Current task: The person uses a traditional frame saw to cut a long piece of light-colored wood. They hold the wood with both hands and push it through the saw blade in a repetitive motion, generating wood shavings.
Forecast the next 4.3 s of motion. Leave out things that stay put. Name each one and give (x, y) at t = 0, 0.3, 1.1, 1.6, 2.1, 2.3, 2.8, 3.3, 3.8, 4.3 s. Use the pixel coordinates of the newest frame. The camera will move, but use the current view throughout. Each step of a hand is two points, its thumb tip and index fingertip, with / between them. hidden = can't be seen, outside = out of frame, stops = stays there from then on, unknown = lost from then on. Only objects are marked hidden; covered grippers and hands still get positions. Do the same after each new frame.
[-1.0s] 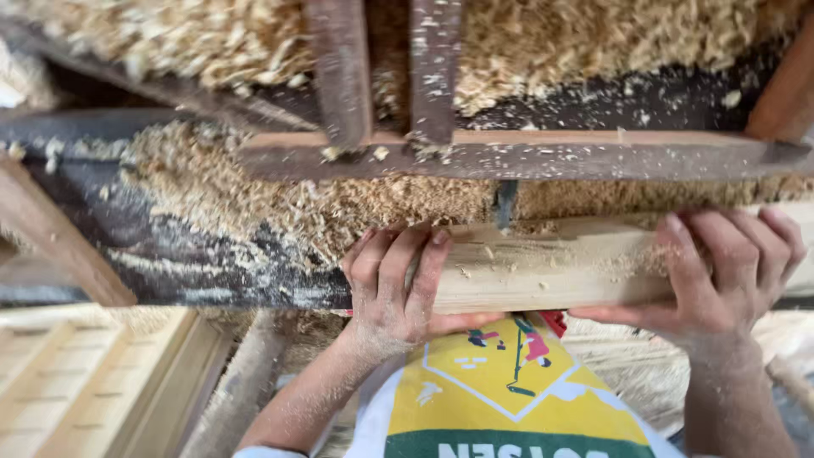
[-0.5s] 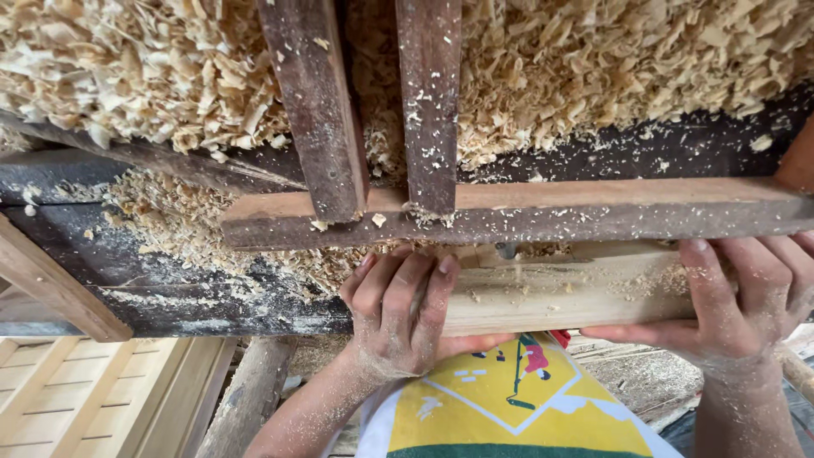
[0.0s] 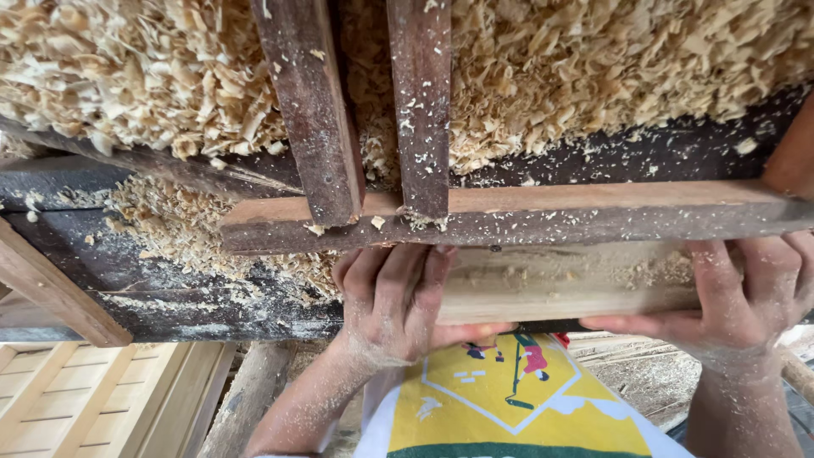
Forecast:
long light-colored wooden plank: (598, 281) (607, 277) (603, 291) (602, 290) (611, 286) (616, 291) (609, 291) (607, 297) (613, 296) (616, 297)
left hand: (503, 330)/(442, 247) (518, 323)/(441, 250) (515, 348)/(453, 273) (517, 344)/(453, 267) (512, 336)/(459, 256) (515, 336)/(461, 252) (543, 343)/(462, 268) (528, 351)/(462, 277) (525, 348)/(455, 281) (520, 343)/(459, 269)
right hand: (593, 313)/(692, 227) (614, 303)/(705, 221) (597, 319)/(693, 250) (601, 319)/(690, 245) (595, 320)/(701, 269) (605, 318)/(710, 262) (617, 326)/(693, 232) (617, 325)/(712, 254) (629, 326)/(713, 237) (626, 311)/(718, 254)

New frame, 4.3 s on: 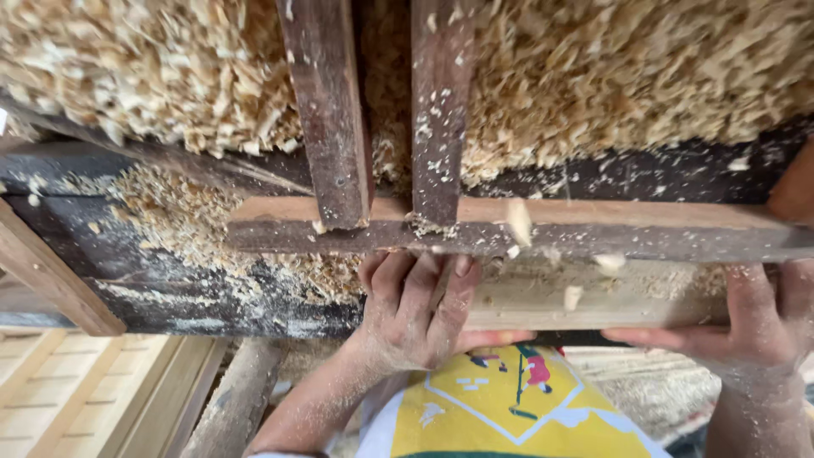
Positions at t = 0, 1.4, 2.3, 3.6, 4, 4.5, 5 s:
long light-colored wooden plank: (617, 295) (596, 282) (616, 287) (602, 291) (592, 287) (593, 279) (610, 273)
left hand: (518, 337)/(461, 259) (495, 323)/(453, 238) (481, 316)/(434, 217) (458, 326)/(403, 243) (461, 325)/(399, 237) (463, 320)/(416, 236) (512, 313)/(471, 223)
right hand: (624, 311)/(720, 257) (581, 324)/(689, 256) (552, 331)/(668, 250) (541, 331)/(650, 257) (531, 328)/(633, 249) (545, 312)/(657, 241) (595, 319)/(699, 229)

